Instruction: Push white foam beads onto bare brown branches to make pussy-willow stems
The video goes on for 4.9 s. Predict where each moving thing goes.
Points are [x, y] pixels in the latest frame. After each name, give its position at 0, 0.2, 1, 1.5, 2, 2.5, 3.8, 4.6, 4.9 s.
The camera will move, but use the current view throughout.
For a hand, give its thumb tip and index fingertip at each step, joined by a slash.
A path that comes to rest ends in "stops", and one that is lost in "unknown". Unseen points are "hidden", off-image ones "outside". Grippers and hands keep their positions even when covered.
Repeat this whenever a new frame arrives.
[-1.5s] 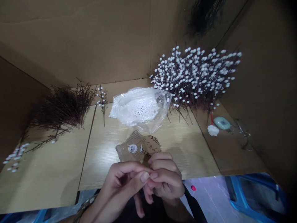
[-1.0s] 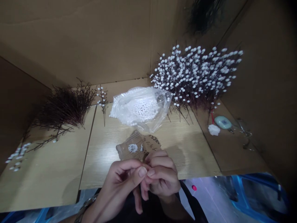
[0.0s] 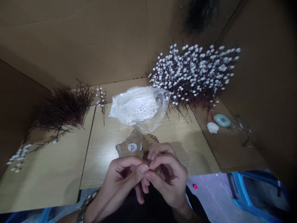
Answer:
left hand: [149, 166]/[151, 182] [148, 162]/[147, 177] [145, 163]/[147, 172] [141, 158]/[140, 173] [141, 165]/[143, 162] [140, 152]/[149, 144] [131, 160]/[141, 154] [81, 206]/[100, 189] outside
right hand: [146, 170]/[150, 169] [147, 166]/[150, 166] [142, 167]/[147, 165] [160, 153]/[158, 157] [155, 163]/[152, 158] [150, 167]/[135, 151] [133, 185]/[130, 157] outside/[109, 173] outside

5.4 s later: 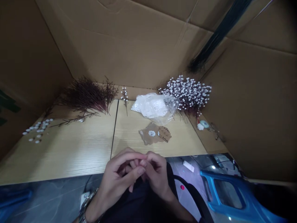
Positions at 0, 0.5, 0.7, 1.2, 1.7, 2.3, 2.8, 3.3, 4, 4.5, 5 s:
left hand: [144, 166]/[146, 158] [157, 153]/[151, 156] [173, 145]/[168, 148] [194, 131]/[195, 130] [202, 124]/[202, 125] [192, 120]/[193, 121] [185, 122]/[184, 122] [167, 137]/[170, 133] [160, 145]/[163, 142] [161, 146]/[167, 143] [168, 145]/[170, 144]
right hand: [140, 160]/[143, 173] [151, 153]/[151, 162] [166, 145]/[165, 155] [197, 128]/[194, 136] [202, 123]/[199, 129] [189, 121]/[187, 127] [182, 129]/[173, 146] [163, 135]/[158, 149] [162, 143]/[160, 157] [163, 144]/[160, 157] [170, 144]/[166, 155]

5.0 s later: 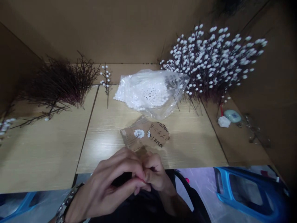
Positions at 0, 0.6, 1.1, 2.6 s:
left hand: [141, 179]/[142, 182] [149, 182]/[152, 181] [148, 181]/[151, 180] [147, 178]/[148, 174]
right hand: [143, 179]/[139, 190] [149, 175]/[145, 191] [149, 175]/[144, 192] [144, 170]/[141, 191]

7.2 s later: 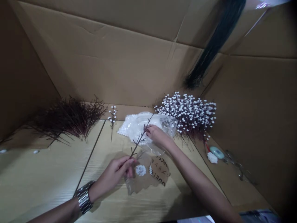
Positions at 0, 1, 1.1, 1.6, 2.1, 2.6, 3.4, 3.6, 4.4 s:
brown branch with short side twigs: [139, 141] [147, 141] [147, 142] [145, 143] [145, 143] [145, 144] [139, 137] [137, 139] [135, 135]
white foam bead: hidden hidden hidden hidden hidden [143, 162] [145, 153] [141, 154] [140, 153]
left hand: [133, 159]/[138, 164] [134, 160]/[140, 162] [133, 161]/[139, 165] [134, 161]/[139, 163] [133, 161]/[139, 161] [133, 161]/[139, 161] [126, 155]/[132, 159] [126, 157]/[130, 166] [125, 159]/[129, 166]
right hand: [147, 132]/[145, 134] [143, 163]/[139, 164] [143, 163]/[138, 164] [143, 163]/[138, 165] [144, 165]/[137, 165] [144, 161]/[140, 163] [146, 154]/[145, 152] [142, 156]/[141, 153] [141, 154]/[140, 152]

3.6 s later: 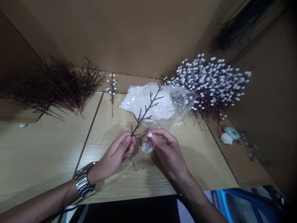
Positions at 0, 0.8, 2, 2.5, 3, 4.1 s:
white foam bead: [150, 134] [148, 133] [140, 134] [136, 136] stops
right hand: [151, 136]/[150, 133] [150, 134]/[148, 132] [143, 136]/[142, 132] [138, 139]/[138, 134] stops

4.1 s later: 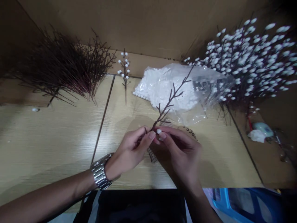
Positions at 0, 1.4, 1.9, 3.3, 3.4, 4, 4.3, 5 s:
brown branch with short side twigs: [166, 107] [166, 104] [168, 109] [171, 101] [170, 101] [183, 109] [183, 110] [186, 113]
white foam bead: [159, 131] [155, 129] [158, 130] [159, 126] [158, 125] [155, 127] stops
white foam bead: hidden [204, 101] [181, 140] [181, 130] [178, 130] [173, 128] [172, 130] [170, 131]
left hand: [153, 133]/[157, 143] [147, 129]/[150, 143] [149, 132]/[152, 143] [150, 129]/[154, 141] [149, 128]/[154, 142] [153, 136]/[155, 145] [155, 135]/[155, 145] [157, 136]/[158, 148]
right hand: [160, 132]/[160, 128] [196, 100]/[189, 102] [185, 143]/[180, 139] [183, 134]/[182, 129] [180, 133]/[180, 128] [174, 132]/[173, 126] [174, 132]/[174, 127] [172, 134]/[172, 130]

